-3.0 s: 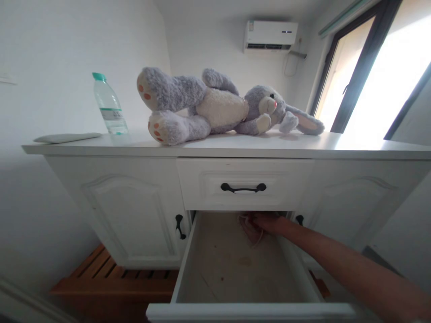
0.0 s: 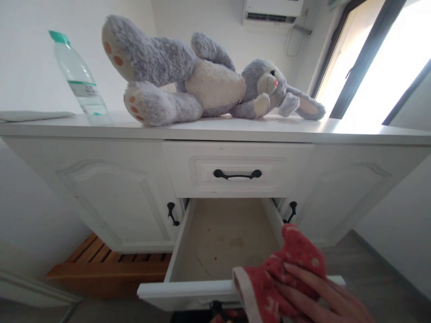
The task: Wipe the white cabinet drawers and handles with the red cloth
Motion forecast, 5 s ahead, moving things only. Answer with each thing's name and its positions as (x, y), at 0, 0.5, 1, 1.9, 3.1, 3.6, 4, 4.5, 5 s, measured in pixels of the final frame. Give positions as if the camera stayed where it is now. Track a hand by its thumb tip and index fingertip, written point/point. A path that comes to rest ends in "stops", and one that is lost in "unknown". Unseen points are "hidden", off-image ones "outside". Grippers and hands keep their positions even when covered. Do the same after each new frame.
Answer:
red cloth: (279, 274) (260, 258) (246, 248) (274, 219) (306, 232) (241, 209) (249, 220) (257, 231) (206, 225)
white drawer with black handle: hidden hidden (224, 238) (231, 214) stops

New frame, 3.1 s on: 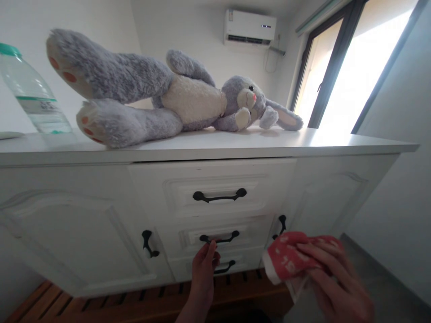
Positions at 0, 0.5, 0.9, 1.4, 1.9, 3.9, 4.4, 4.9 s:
red cloth: (296, 257) (228, 230) (238, 240) (249, 251) (192, 251) (235, 248) (187, 238) (226, 230)
left hand: (216, 241)/(217, 245) (219, 243)/(217, 245) (217, 241)/(217, 244) (216, 248)/(221, 249) (181, 263)/(188, 255) (236, 252)/(236, 246) (193, 250)/(192, 239) (231, 248)/(236, 233)
right hand: (312, 273)/(301, 274) (229, 244)/(226, 240) unknown

